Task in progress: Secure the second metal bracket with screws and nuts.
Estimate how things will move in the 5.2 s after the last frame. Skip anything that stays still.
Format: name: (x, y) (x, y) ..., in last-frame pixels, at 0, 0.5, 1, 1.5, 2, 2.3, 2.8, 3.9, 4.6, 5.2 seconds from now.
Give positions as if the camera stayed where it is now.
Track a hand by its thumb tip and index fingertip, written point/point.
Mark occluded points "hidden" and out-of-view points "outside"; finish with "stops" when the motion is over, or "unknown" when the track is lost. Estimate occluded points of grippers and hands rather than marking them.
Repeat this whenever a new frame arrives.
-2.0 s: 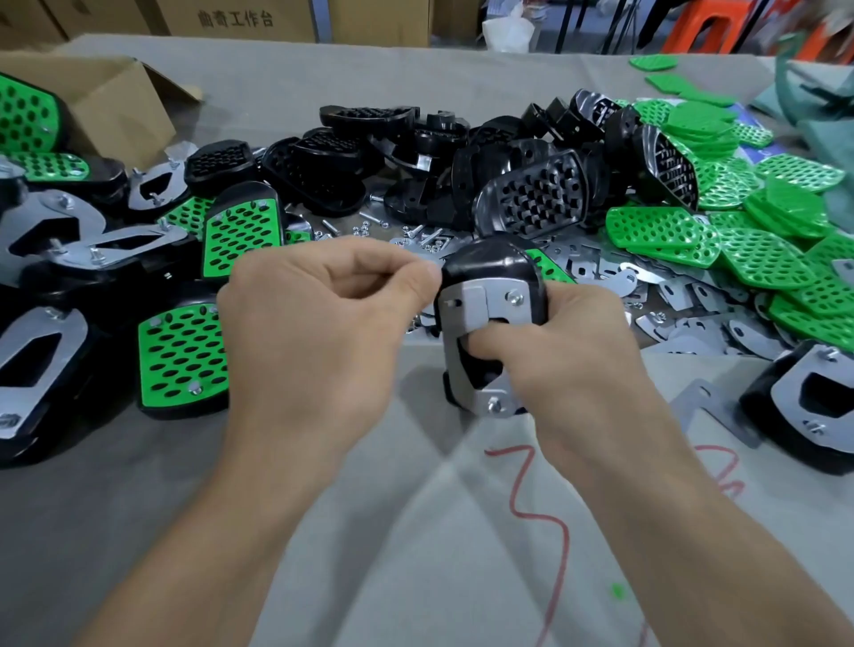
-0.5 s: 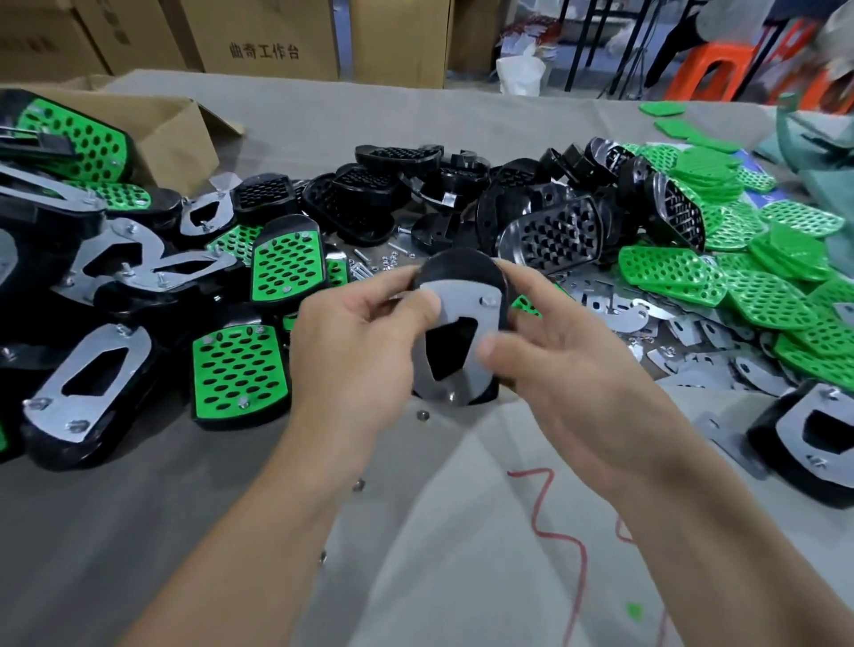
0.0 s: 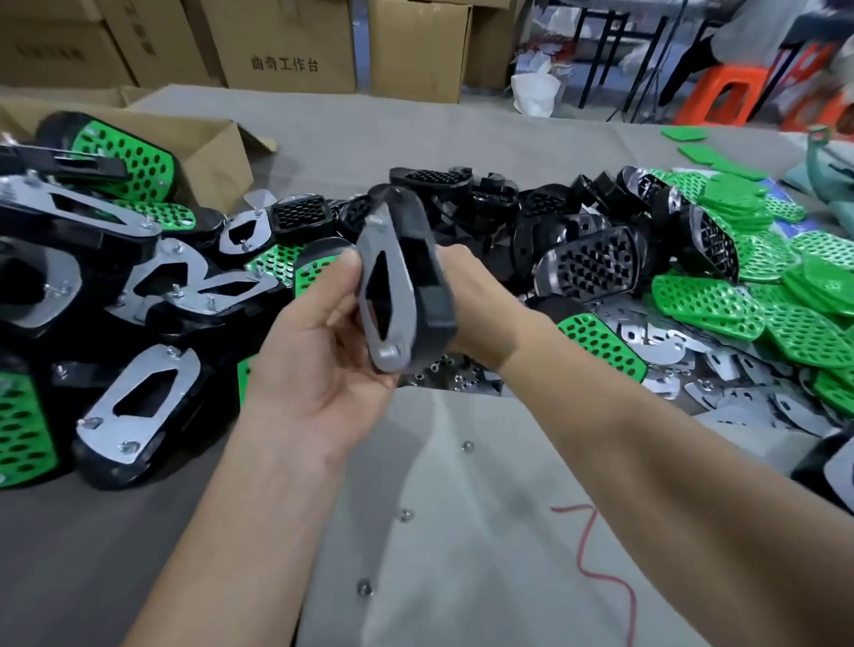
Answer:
black pedal assembly with metal bracket and green insert: (404, 283) (494, 322) (513, 375) (522, 395) (460, 320) (421, 334) (492, 348) (490, 397) (531, 412) (559, 388)
silver screw: hidden hidden hidden hidden (506, 322) (479, 331) hidden (523, 337) hidden hidden
left hand: (366, 261)/(396, 256) (468, 315)/(469, 289) (508, 355)/(500, 333) (500, 350)/(517, 344) (468, 319)/(460, 282) (435, 324)/(480, 320) (464, 320)/(482, 312) (498, 313)/(535, 302) (504, 354)/(545, 327) (540, 373)/(526, 318)
right hand: (428, 289)/(416, 296) (484, 286)/(472, 300) (505, 359)/(516, 362) (517, 375)/(507, 369) (521, 325)/(521, 323) (511, 338)/(496, 351) (523, 344)/(504, 311) (544, 327)/(530, 331) (520, 358)/(510, 357) (547, 365)/(519, 340)

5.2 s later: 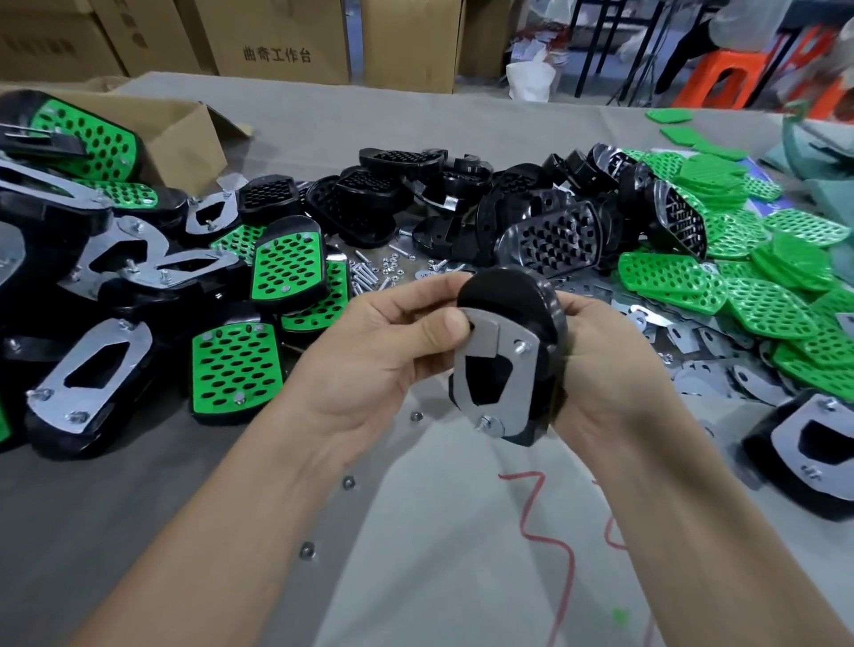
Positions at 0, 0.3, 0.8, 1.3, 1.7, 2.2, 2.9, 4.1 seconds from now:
black pedal assembly with metal bracket and green insert: (506, 355) (473, 329) (491, 336) (484, 341) (485, 336) (392, 289) (421, 345) (421, 343)
left hand: (479, 336)/(480, 289) (447, 299)/(442, 273) (465, 323)/(470, 290) (466, 333)/(472, 302) (465, 329)/(477, 310) (365, 276)/(380, 277) (442, 324)/(426, 291) (434, 316)/(424, 285)
right hand: (494, 332)/(470, 310) (517, 259)/(449, 287) (484, 346)/(456, 321) (470, 341)/(457, 323) (471, 336)/(459, 318) (430, 392)/(430, 366) (450, 307)/(448, 298) (466, 320)/(462, 338)

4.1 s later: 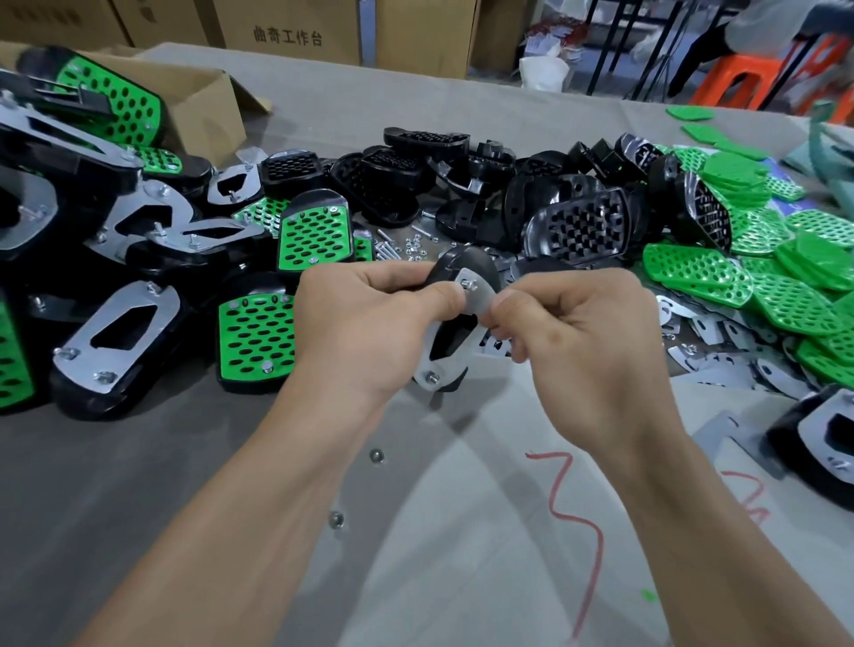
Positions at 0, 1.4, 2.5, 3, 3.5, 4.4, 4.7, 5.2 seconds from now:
black pedal assembly with metal bracket and green insert: (455, 317) (445, 319) (466, 319) (463, 321) (457, 322) (464, 320) (478, 313) (475, 305)
small metal nut: hidden (456, 277) hidden (485, 296) hidden hidden hidden hidden
left hand: (468, 291)/(463, 258) (461, 284)/(443, 266) (484, 309)/(485, 276) (479, 305)/(472, 273) (467, 293)/(468, 264) (491, 299)/(492, 267) (489, 307)/(502, 273) (488, 299)/(485, 267)
right hand: (503, 295)/(495, 315) (487, 322)/(446, 272) (492, 271)/(505, 329) (491, 296)/(505, 321) (499, 336)/(464, 343) (507, 296)/(508, 311) (518, 281)/(511, 323) (505, 298)/(515, 326)

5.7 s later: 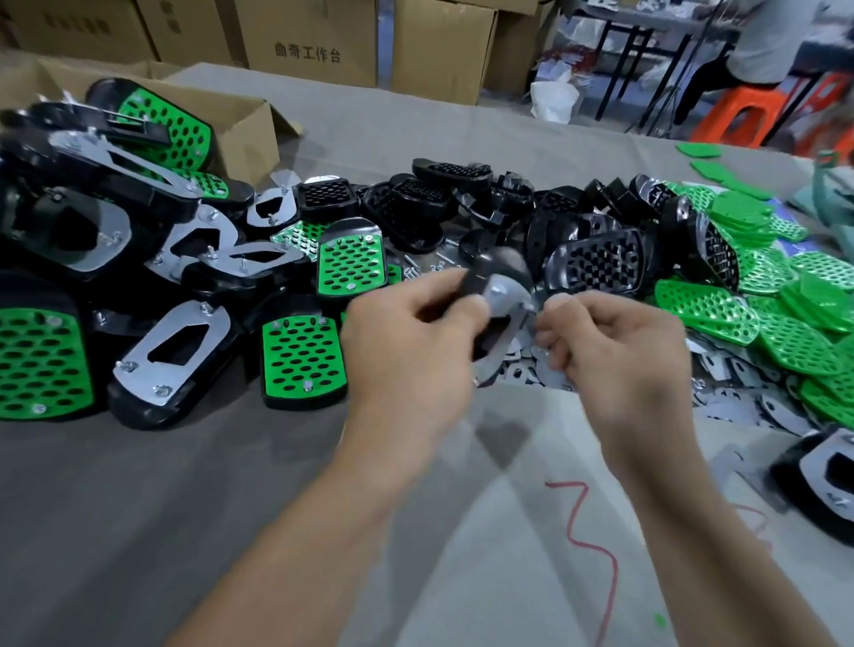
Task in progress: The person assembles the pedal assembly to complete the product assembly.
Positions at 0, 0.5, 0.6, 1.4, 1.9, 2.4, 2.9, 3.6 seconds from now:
black pedal assembly with metal bracket and green insert: (494, 315) (297, 259) (285, 246) (290, 324) stops
black perforated pedal base: (596, 265) (596, 265) (596, 265) (608, 247) (538, 351) (600, 397) (598, 430) (578, 344)
green perforated plate: (801, 344) (801, 344) (801, 344) (801, 344) (737, 321) (656, 292) (636, 400) (672, 346)
left hand: (477, 301)/(488, 279) (303, 271)/(302, 212) (274, 282)/(273, 220) (512, 330)/(520, 277) (532, 353)/(557, 354) (586, 392)/(582, 412) (605, 367)/(622, 387) (560, 337)/(582, 340)
right hand: (551, 302)/(533, 329) (333, 283)/(327, 273) (342, 280)/(337, 262) (600, 259)/(582, 229) (740, 329)/(699, 293) (719, 267)/(695, 293) (651, 437)/(623, 368) (684, 361)/(685, 341)

